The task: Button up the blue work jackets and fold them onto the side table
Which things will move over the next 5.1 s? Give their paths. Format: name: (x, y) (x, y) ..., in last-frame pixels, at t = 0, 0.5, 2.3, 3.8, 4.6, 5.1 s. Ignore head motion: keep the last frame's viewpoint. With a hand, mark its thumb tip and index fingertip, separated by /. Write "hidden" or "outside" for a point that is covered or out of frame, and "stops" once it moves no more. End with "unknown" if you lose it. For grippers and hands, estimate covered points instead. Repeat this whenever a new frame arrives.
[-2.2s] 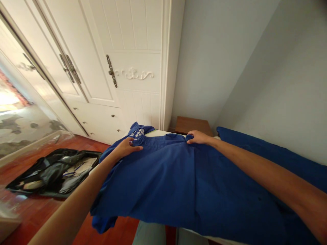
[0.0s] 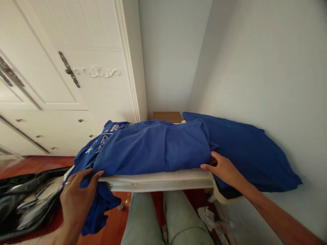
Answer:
blue work jacket with yellow stripes: (156, 148) (154, 148) (157, 156) (159, 155) (161, 157) (160, 150)
left hand: (100, 171)/(93, 171) (87, 167)/(81, 167) unknown
right hand: (201, 164)/(206, 163) (211, 153)/(210, 151) (188, 123)/(191, 119) (161, 123)/(162, 124) (162, 124)/(161, 125) (163, 124)/(163, 120)

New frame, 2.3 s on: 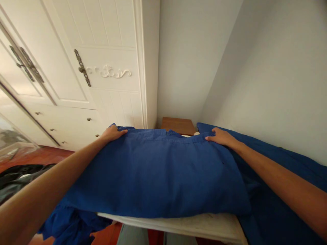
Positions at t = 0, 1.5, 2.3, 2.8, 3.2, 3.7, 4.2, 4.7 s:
blue work jacket with yellow stripes: (161, 174) (164, 173) (166, 177) (165, 172) (161, 170) (159, 170) (157, 168) (160, 171)
right hand: (204, 138)/(208, 133) (170, 133)/(172, 134) (171, 134)/(170, 136) (173, 137)/(174, 131) (236, 174)/(238, 161) (236, 202)/(245, 206) (242, 194)/(246, 196) (243, 196)/(256, 204)

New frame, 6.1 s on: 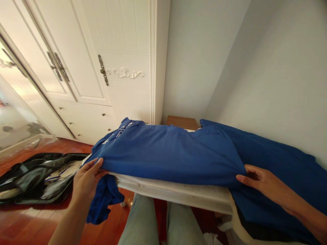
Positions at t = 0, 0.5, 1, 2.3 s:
left hand: (103, 162)/(100, 161) (142, 173)/(148, 174) (147, 165)/(148, 162) (124, 151)/(122, 148)
right hand: (235, 177)/(243, 178) (199, 214)/(191, 198) (204, 166)/(202, 161) (215, 141)/(216, 142)

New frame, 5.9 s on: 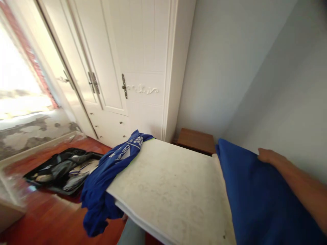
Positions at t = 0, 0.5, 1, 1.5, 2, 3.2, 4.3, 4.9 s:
blue work jacket with white logo: (108, 170) (124, 165) (149, 177) (182, 175) (188, 232) (160, 227) (150, 173) (168, 156)

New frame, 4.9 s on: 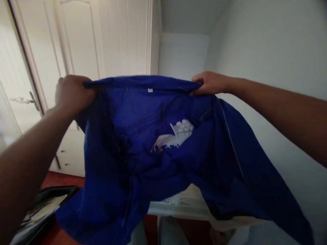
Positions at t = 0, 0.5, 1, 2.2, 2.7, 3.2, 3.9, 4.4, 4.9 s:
blue work jacket with white logo: (156, 146) (161, 153) (160, 167) (162, 167) (157, 169) (158, 182) (154, 178) (154, 186) (152, 177)
left hand: (97, 86)/(89, 96) (83, 40)/(64, 53) (105, 102)/(94, 105) (115, 99)/(108, 98) (139, 123)/(134, 123) (139, 143)/(135, 144) (107, 181)/(97, 173) (101, 192)/(95, 192) (129, 197)/(123, 192)
right hand: (191, 82)/(197, 81) (200, 87)/(205, 86) (207, 97)/(212, 95) unknown

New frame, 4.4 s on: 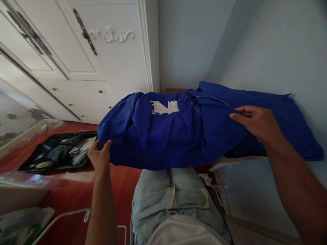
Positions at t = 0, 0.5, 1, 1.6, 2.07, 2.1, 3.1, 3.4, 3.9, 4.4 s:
blue work jacket with white logo: (163, 133) (161, 125) (161, 125) (162, 124) (164, 125) stops
left hand: (111, 139)/(107, 138) (139, 143)/(133, 138) (151, 135)/(137, 132) (149, 141)/(152, 141) (157, 135)/(155, 139) (156, 135)/(155, 139) (162, 137)/(163, 146) (163, 137)/(161, 141) (164, 138)/(164, 143) (163, 137)/(162, 141)
right hand: (228, 114)/(230, 111) (173, 135)/(170, 131) (169, 137)/(176, 128) (168, 132)/(169, 131) (178, 131)/(177, 132) (178, 132)/(177, 132) (168, 139)/(171, 128) (167, 139)/(169, 130) (168, 137)/(165, 135) (170, 138)/(163, 134)

